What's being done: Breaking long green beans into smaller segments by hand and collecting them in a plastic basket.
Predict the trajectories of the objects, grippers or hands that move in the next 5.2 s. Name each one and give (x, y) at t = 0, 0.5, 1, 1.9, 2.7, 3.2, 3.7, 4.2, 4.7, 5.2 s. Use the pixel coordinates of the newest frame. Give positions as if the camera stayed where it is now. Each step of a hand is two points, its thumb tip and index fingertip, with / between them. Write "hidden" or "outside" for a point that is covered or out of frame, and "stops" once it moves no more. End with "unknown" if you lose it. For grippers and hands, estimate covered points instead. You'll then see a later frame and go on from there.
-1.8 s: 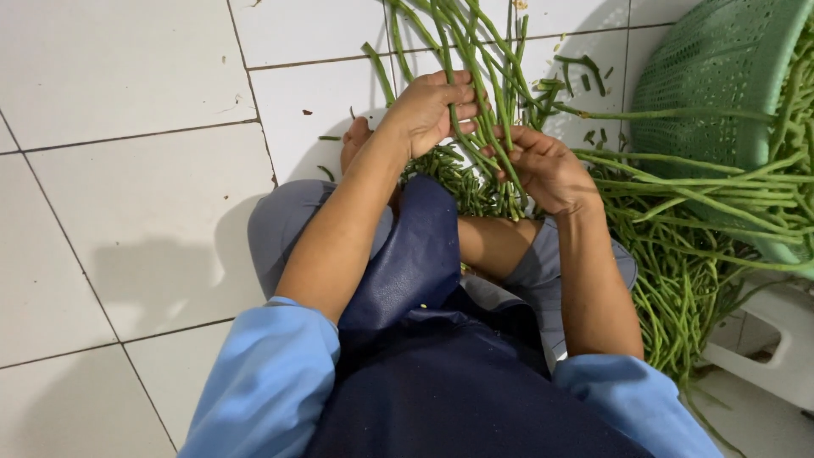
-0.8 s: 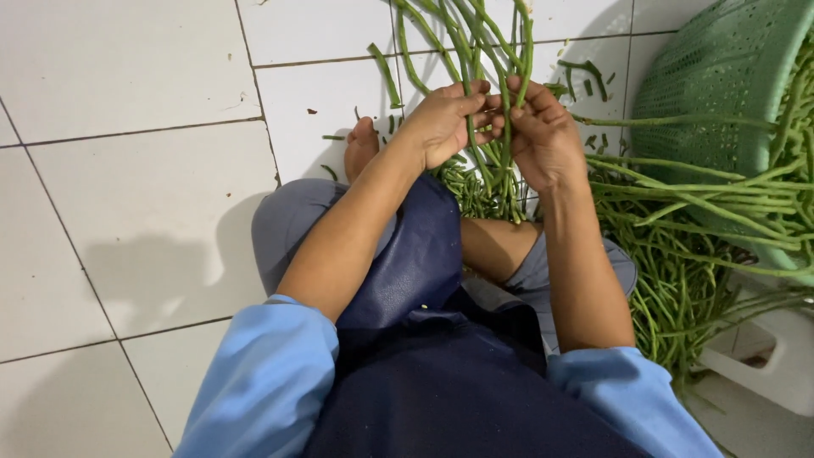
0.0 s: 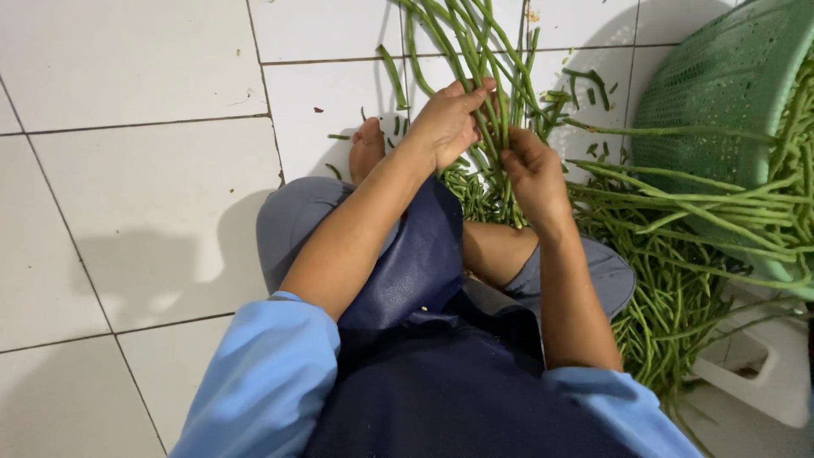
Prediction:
handful of long green beans: (478, 74) (462, 69) (454, 76) (458, 84) (546, 168) (746, 159) (762, 218) (704, 206) stops
tied bundle of long green beans: (512, 114) (512, 114) (512, 114) (512, 114) (512, 114) (512, 114) (512, 114) (512, 114) (489, 94) (454, 79)
left hand: (483, 91)/(492, 82) (470, 92)/(472, 84) (454, 71)/(463, 71) (473, 60)/(491, 54) (555, 119)/(580, 114) (792, 208)/(767, 153) (493, 52)/(491, 31) outside outside outside
right hand: (505, 158)/(500, 129) (487, 162)/(491, 132) (484, 231)/(489, 196) (477, 268)/(471, 239) outside outside outside (485, 202)/(472, 175) (523, 109)/(534, 81) (478, 108)/(477, 93)

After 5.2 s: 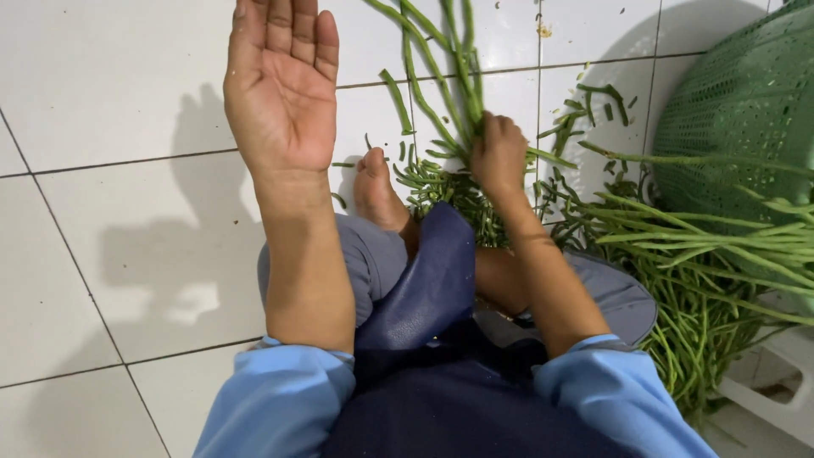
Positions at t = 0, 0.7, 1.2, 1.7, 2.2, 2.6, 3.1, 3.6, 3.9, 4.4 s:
tied bundle of long green beans: (458, 108) (441, 72) stops
short green bean piece: hidden outside outside outside outside (547, 19) outside outside outside outside
left hand: (242, 18)/outside outside outside outside outside outside outside outside outside outside
right hand: (484, 130)/(482, 115) outside outside outside (509, 36)/(504, 8) (538, 71)/(550, 47) (523, 35)/(522, 19) (492, 41)/(493, 21) (536, 14)/outside outside

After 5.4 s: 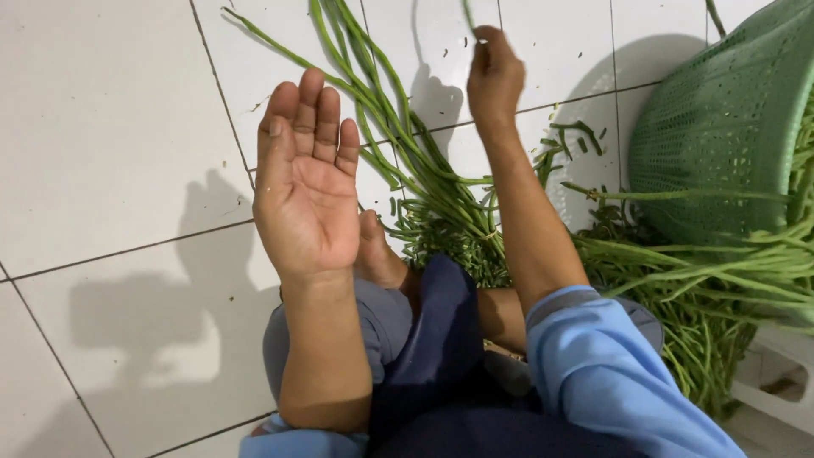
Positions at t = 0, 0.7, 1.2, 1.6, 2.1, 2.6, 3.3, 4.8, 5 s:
short green bean piece: (468, 15) (511, 16) (535, 10) (539, 8) (545, 6) (511, 17) (471, 30) (500, 160) (500, 160)
single long green bean: hidden hidden hidden hidden hidden hidden hidden (422, 145) (441, 124)
left hand: (277, 131)/(289, 90) (275, 134)/(291, 91) (278, 130)/(289, 87) (282, 131)/(292, 91) (281, 137)/(291, 97) (281, 132)/(291, 94) (273, 138)/(283, 101) (138, 204)/(140, 164) (143, 205)/(146, 164)
right hand: (477, 53)/(476, 38) (500, 44)/(503, 15) (510, 43)/(501, 25) (523, 22)/outside (531, 36)/(544, 8) (510, 47)/(500, 47) (495, 83)/(492, 61) (471, 192)/(467, 187) (482, 181)/(476, 169)

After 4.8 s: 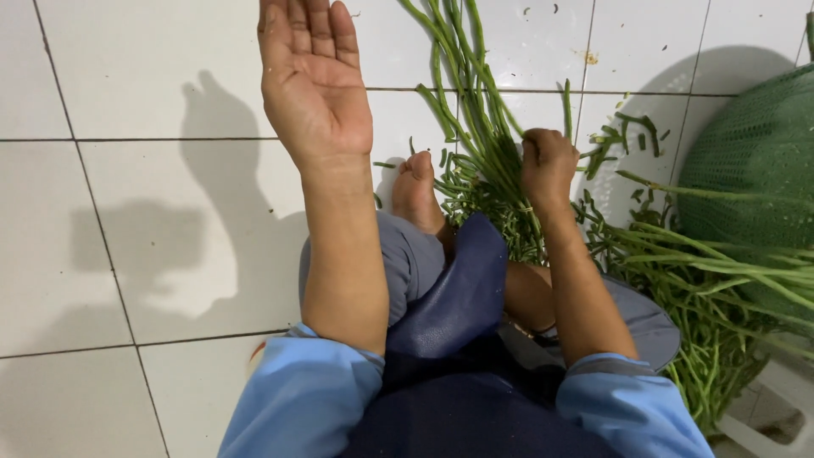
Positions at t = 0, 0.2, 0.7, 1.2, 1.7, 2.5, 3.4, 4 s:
single long green bean: (493, 87) (520, 64) (543, 96) (535, 106) (545, 109) (515, 107) (525, 79) (544, 107)
left hand: (268, 19)/outside (273, 21)/outside (294, 18)/outside (309, 18)/outside (426, 36)/(439, 18) (503, 67)/(508, 41) (521, 67)/(528, 26) (550, 75)/(541, 35)
right hand: (529, 144)/(527, 137) (546, 130)/(543, 117) (561, 127)/(551, 118) (552, 133)/(542, 121) (557, 123)/(542, 109) (534, 150)/(522, 138) (558, 200)/(556, 184) (605, 258)/(586, 246)

